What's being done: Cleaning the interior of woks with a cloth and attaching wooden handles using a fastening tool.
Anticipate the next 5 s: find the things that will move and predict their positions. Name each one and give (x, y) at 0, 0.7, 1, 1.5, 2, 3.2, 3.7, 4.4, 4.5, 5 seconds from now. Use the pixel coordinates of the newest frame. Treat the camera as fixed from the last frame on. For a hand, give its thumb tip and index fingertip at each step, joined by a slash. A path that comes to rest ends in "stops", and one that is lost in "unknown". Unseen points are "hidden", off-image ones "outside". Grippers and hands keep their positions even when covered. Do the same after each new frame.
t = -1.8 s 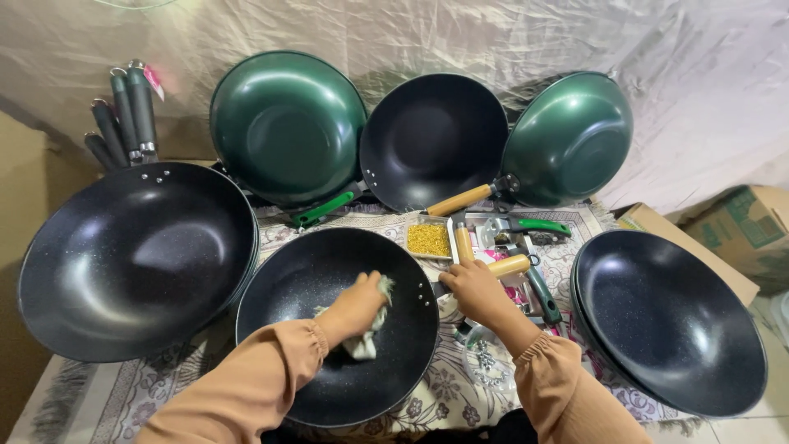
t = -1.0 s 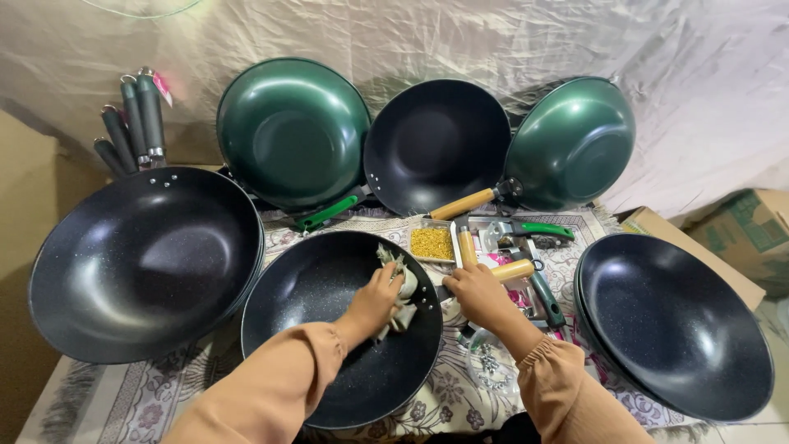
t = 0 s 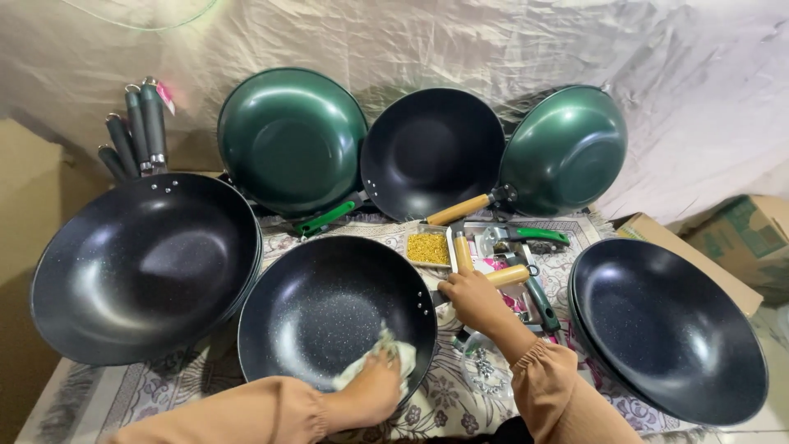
off-white cleaning cloth: (382, 361) (355, 263) (307, 306) (378, 366) (351, 274) (437, 293) (474, 297) (522, 281) (525, 280) (550, 277)
left hand: (396, 388)/(395, 360) (356, 274)/(368, 262) (304, 325)/(317, 297) (364, 389)/(379, 367) (355, 288)/(361, 271) (439, 319)/(443, 258) (452, 319)/(441, 286) (443, 313)/(434, 295) (443, 313)/(440, 291) (431, 332)/(442, 269)
right hand: (459, 299)/(447, 292) (459, 305)/(446, 291) (459, 304)/(445, 291) (459, 300)/(447, 293) (460, 306)/(447, 295) (435, 326)/(430, 284) (492, 294)/(485, 282) (536, 285)/(522, 266) (534, 289)/(525, 267) (560, 295)/(556, 262)

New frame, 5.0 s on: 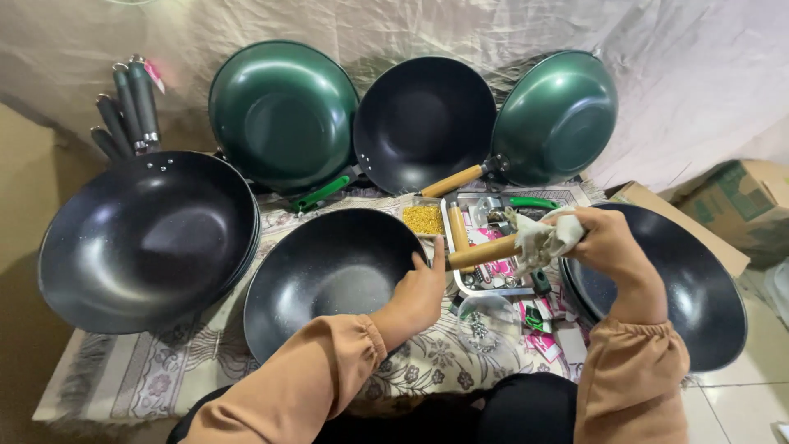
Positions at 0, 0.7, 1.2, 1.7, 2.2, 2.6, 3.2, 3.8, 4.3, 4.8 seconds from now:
green wok with black interior, wooden handle and tag: (339, 290) (364, 279) (348, 244) (331, 232) (336, 227) (331, 235) (331, 235) (333, 230) (333, 240) (334, 242)
off-white cleaning cloth: (542, 239) (601, 88) (502, 66) (326, 213) (430, 171) (355, 208) (425, 171) (329, 270) (411, 158) (418, 166)
left hand: (428, 297)/(437, 235) (407, 229)/(396, 231) (333, 180)/(334, 181) (311, 158)/(313, 163) (313, 160)/(322, 155) (328, 167)/(340, 153) (316, 166)/(324, 156) (319, 163)/(325, 157) (329, 173)/(338, 164) (335, 178)/(344, 170)
right hand: (552, 256)/(548, 224) (599, 89)/(591, 59) (488, 81)/(498, 58) (312, 239)/(320, 179) (426, 169)/(426, 182) (344, 235)/(357, 178) (415, 184)/(409, 178) (335, 253)/(317, 238) (404, 163)/(398, 156) (411, 178)/(407, 185)

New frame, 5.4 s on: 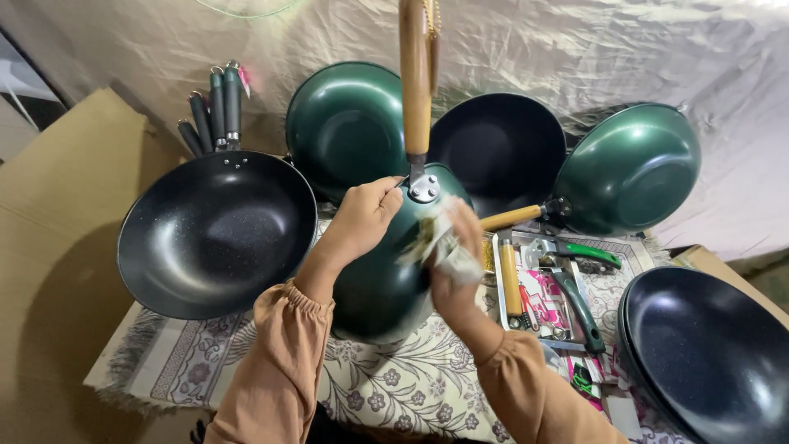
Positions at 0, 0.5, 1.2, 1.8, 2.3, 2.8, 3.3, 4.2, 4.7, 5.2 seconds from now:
off-white cleaning cloth: (444, 242) (407, 284) (470, 206) (492, 206) (479, 243) (415, 287) (460, 216) (476, 235) (441, 284) (418, 260)
left hand: (401, 187)/(406, 181) (383, 190)/(393, 185) (398, 197)/(393, 187) (405, 209)/(393, 206) (396, 185)/(390, 203) (388, 183)/(376, 189) (402, 194)/(393, 204) (404, 202)/(419, 177) (401, 196)/(406, 181) (406, 200)/(418, 182)
right hand: (429, 242)/(441, 212) (403, 272)/(401, 258) (453, 217)/(452, 211) (478, 211)/(480, 211) (471, 238)/(464, 256) (402, 297)/(419, 252) (448, 226)/(449, 197) (470, 231)/(461, 241) (425, 296)/(422, 272) (407, 264)/(411, 216)

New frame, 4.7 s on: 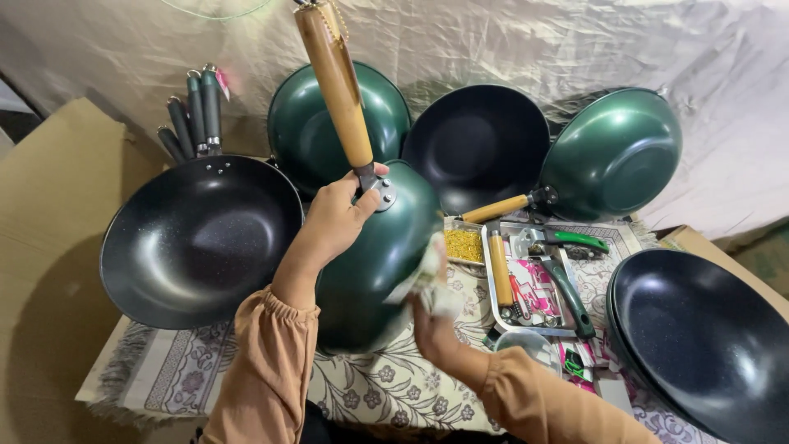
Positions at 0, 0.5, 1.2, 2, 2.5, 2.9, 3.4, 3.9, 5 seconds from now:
off-white cleaning cloth: (429, 279) (402, 257) (450, 262) (369, 327) (445, 162) (461, 224) (448, 268) (411, 259) (441, 171)
right hand: (413, 292)/(409, 267) (391, 262)/(392, 213) (436, 257)/(421, 269) (364, 326)/(343, 313) (430, 172)/(433, 171) (450, 220)/(441, 229) (437, 261)/(424, 271) (386, 253)/(383, 233) (430, 186)/(429, 186)

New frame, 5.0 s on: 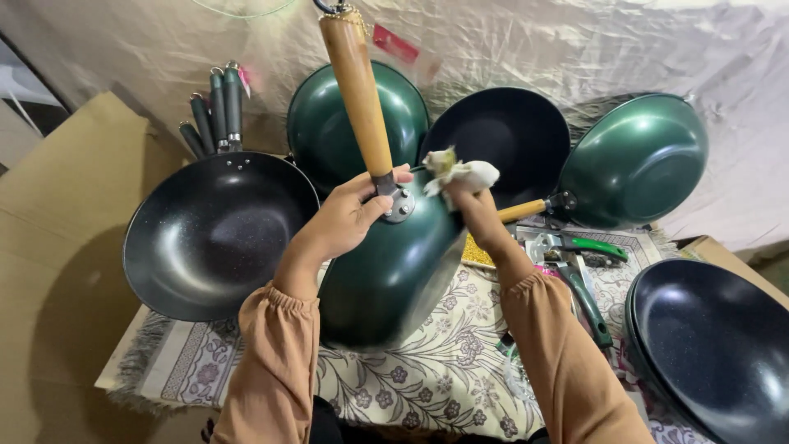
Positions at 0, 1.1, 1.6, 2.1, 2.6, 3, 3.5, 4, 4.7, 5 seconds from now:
off-white cleaning cloth: (459, 174) (460, 294) (455, 299) (438, 196) (421, 158) (461, 181) (475, 188) (441, 179) (476, 247) (447, 242)
left hand: (392, 194)/(413, 179) (365, 180)/(373, 172) (362, 177)/(367, 170) (383, 196)/(389, 194) (403, 202)/(409, 168) (385, 211)/(411, 162) (397, 219)/(421, 174) (387, 216)/(404, 202) (391, 208)/(411, 167) (394, 208)/(412, 169)
right hand: (447, 189)/(445, 188) (451, 309)/(424, 317) (438, 305)/(436, 280) (421, 213)/(417, 221) (411, 167)/(404, 172) (450, 185)/(449, 200) (459, 196)/(458, 212) (428, 192)/(428, 193) (461, 241)/(450, 252) (421, 245)/(436, 198)

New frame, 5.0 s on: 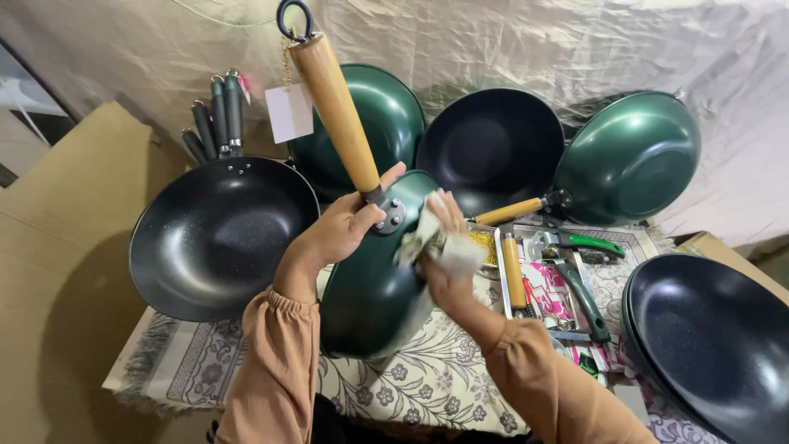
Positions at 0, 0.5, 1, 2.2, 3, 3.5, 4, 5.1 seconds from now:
green wok with black interior, wooden handle and tag: (385, 268) (386, 267) (396, 269) (391, 270) (394, 262) (401, 263) (395, 254) (424, 258)
off-white cleaning cloth: (441, 241) (421, 266) (482, 211) (456, 195) (474, 218) (464, 273) (456, 301) (521, 254)
left hand: (388, 208)/(406, 170) (398, 210)/(417, 175) (398, 213)/(420, 177) (397, 210)/(415, 174) (397, 206)/(414, 172) (387, 188)/(402, 161) (360, 181)/(376, 163) (398, 190)/(398, 178)
right hand: (416, 244)/(430, 198) (403, 265)/(407, 217) (468, 209)/(463, 220) (433, 207)/(437, 185) (456, 216)/(453, 225) (445, 264)/(440, 270) (442, 307)/(437, 295) (518, 262)/(534, 245)

